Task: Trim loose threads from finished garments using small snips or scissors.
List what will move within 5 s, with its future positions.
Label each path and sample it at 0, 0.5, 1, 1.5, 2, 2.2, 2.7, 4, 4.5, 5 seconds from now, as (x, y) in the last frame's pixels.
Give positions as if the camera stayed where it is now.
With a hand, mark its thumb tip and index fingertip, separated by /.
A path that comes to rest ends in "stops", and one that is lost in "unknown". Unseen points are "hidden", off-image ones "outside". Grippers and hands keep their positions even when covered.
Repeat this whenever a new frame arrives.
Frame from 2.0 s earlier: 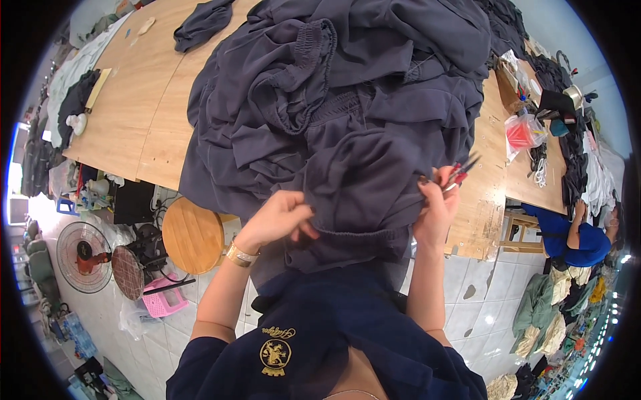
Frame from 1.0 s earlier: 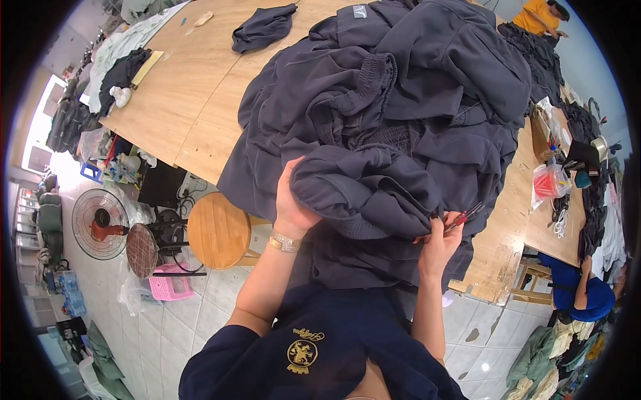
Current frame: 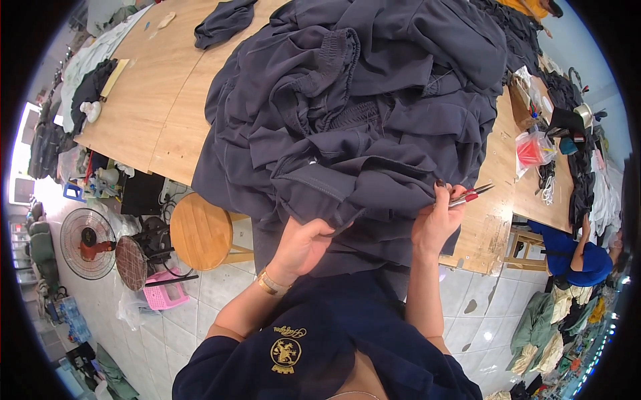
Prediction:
dark gray shorts: (356, 195) (342, 172) (350, 171) (374, 208) (388, 241) (371, 245) (295, 176) (405, 136) (394, 129) (396, 126)
red-handled thread snips: (469, 196) (453, 159) (443, 154) (460, 192) (453, 208) (478, 235) (391, 172) (518, 150) (484, 216) (491, 199)
left hand: (325, 226)/(330, 190) (309, 202)/(322, 174) (310, 178)/(331, 167) (294, 187)/(298, 207) (351, 263)/(357, 250) (307, 228)/(301, 215) (207, 58)/(193, 19) (322, 67)/(319, 49) (384, 195)/(393, 175) (415, 160)/(414, 149)
right hand: (438, 183)/(450, 195) (409, 158)/(430, 159) (402, 158)/(425, 157) (454, 201)/(441, 188) (451, 251)/(435, 222) (445, 274)/(458, 248) (347, 211)/(370, 192) (498, 135)/(508, 146) (470, 203)/(467, 213) (472, 181)/(466, 190)

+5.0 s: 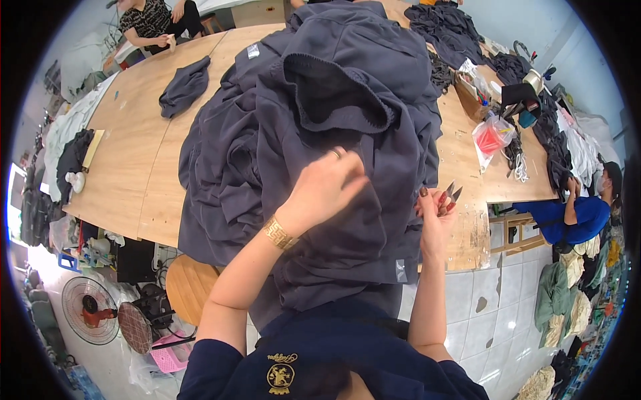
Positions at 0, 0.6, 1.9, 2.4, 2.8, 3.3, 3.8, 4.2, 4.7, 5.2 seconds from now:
dark gray shorts: (339, 160) (351, 164) (359, 177) (332, 203) (330, 206) (324, 197) (324, 198) (330, 196) (312, 194) (366, 213)
red-handled thread snips: (449, 199) (415, 171) (475, 203) (415, 180) (412, 179) (383, 195) (377, 199) (408, 169) (358, 160) (511, 159)
left hand: (363, 186)/(359, 175) (340, 108)/(358, 113) (330, 161)/(343, 152) (327, 192)/(314, 165) (342, 188)/(331, 168) (328, 171)/(330, 161) (332, 172)/(332, 162) (334, 174)/(333, 160) (358, 212)/(352, 187) (319, 220)/(302, 197)
right hand: (425, 188)/(422, 198) (384, 172)/(393, 185) (432, 187)/(445, 211) (374, 188)/(388, 200) (374, 192)/(397, 205) (375, 204)/(397, 206) (369, 210)/(398, 207) (384, 182)/(403, 187) (333, 202)/(357, 169) (473, 163)/(493, 146)

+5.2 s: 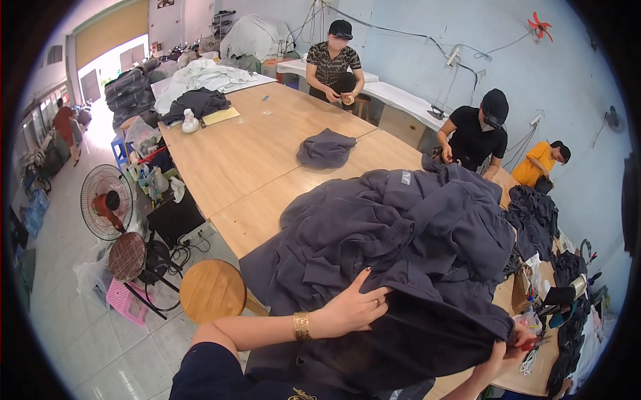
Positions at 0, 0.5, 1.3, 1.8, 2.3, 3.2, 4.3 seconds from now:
dark gray shorts: (416, 340) (430, 294) (411, 317) (413, 318) (408, 326) (414, 339) (421, 289)
red-handled thread snips: (525, 342) (535, 268) hidden hidden (489, 316) hidden (474, 337)
left hand: (377, 328)/(380, 306) (438, 234)/(443, 204) (394, 252)/(397, 241) (420, 285)/(422, 280) (397, 266)/(398, 259) (393, 289)/(394, 275) (372, 295)/(375, 293)
right hand: (499, 338)/(517, 331) (531, 276)/(538, 275) (486, 281)/(481, 291) (477, 290)/(477, 286) (489, 307)/(487, 303) (485, 306)/(491, 311) (479, 323)/(463, 313)

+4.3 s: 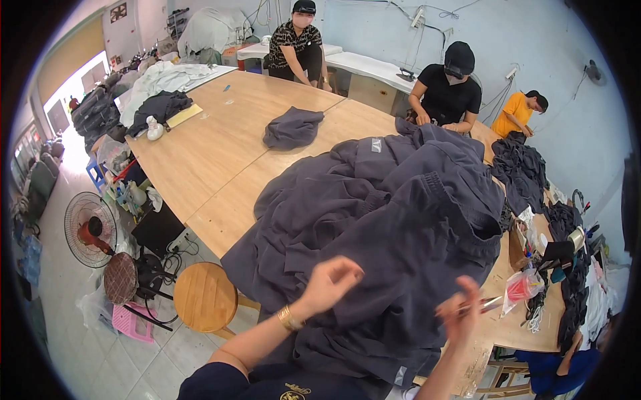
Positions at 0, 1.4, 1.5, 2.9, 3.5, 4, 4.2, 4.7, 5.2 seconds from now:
red-handled thread snips: (475, 308) (422, 344) (418, 344) (411, 350) (415, 346) (414, 347) (415, 345) (426, 339) (431, 343)
left hand: (359, 276)/(362, 273) (391, 343)/(387, 341) (387, 342)/(383, 339) (383, 351)/(376, 344) (390, 350)/(377, 351) (391, 351)/(378, 351) (394, 349)/(379, 350) (387, 339)/(384, 339) (384, 348)/(386, 343)
right hand: (478, 292)/(460, 283) (400, 343)/(379, 343) (396, 343)/(378, 341) (388, 353)/(371, 350) (393, 348)/(374, 351) (393, 349)/(377, 351) (393, 349)/(378, 349) (406, 339)/(384, 349) (413, 340)/(391, 350)

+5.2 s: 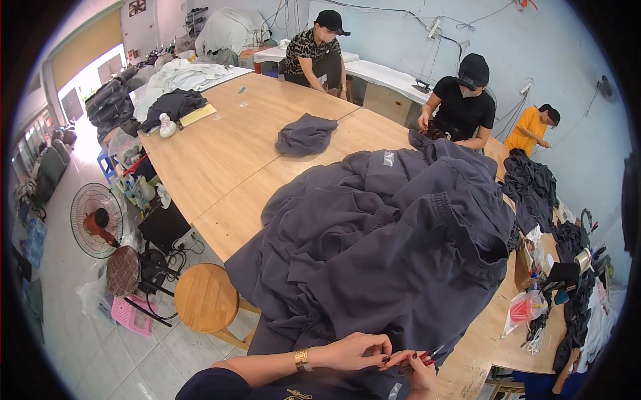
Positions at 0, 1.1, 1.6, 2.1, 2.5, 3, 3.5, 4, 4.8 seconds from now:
dark gray shorts: (413, 280) (410, 280) (420, 274) (420, 276) (419, 275) (420, 275) (418, 263) (416, 270) (421, 275)
red-handled thread snips: (430, 356) (468, 358) (452, 352) (452, 335) (452, 321) (452, 302) hidden hidden (451, 339)
left hand: (383, 359)/(385, 354) (380, 344)/(371, 338) (420, 303)/(422, 312) (426, 311)/(427, 295) (429, 316)/(436, 297) (421, 311)/(426, 315) (419, 309)/(424, 308) (441, 320)/(433, 322) (425, 301)/(428, 305)
right hand: (412, 352)/(390, 361) (456, 346)/(457, 342) (429, 342)/(443, 326) (429, 322)/(437, 315) (438, 322)/(438, 316) (443, 296)/(438, 285) (428, 319)/(431, 326) (436, 332)/(439, 339) (442, 339)/(443, 339)

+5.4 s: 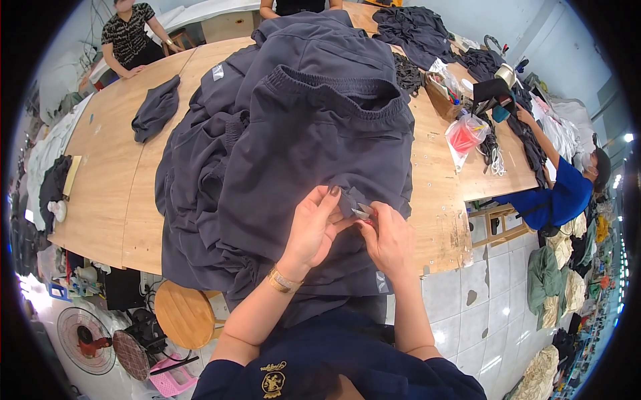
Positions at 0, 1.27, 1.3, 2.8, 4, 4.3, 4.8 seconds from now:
red-handled thread snips: (365, 213) (405, 221) (407, 218) (366, 218) (372, 209) (369, 215) (367, 213)
left hand: (333, 188)/(340, 192) (337, 194)/(340, 194) (336, 194)/(339, 194) (337, 193)/(339, 195) (338, 197)/(338, 193) (339, 197)/(343, 197) (342, 201)/(348, 198)
right hand: (359, 220)/(373, 208) (377, 214)/(383, 212) (377, 214)/(381, 213) (353, 222)/(372, 217) (369, 217)/(372, 221) (361, 222)/(371, 224) (357, 220)/(370, 222)

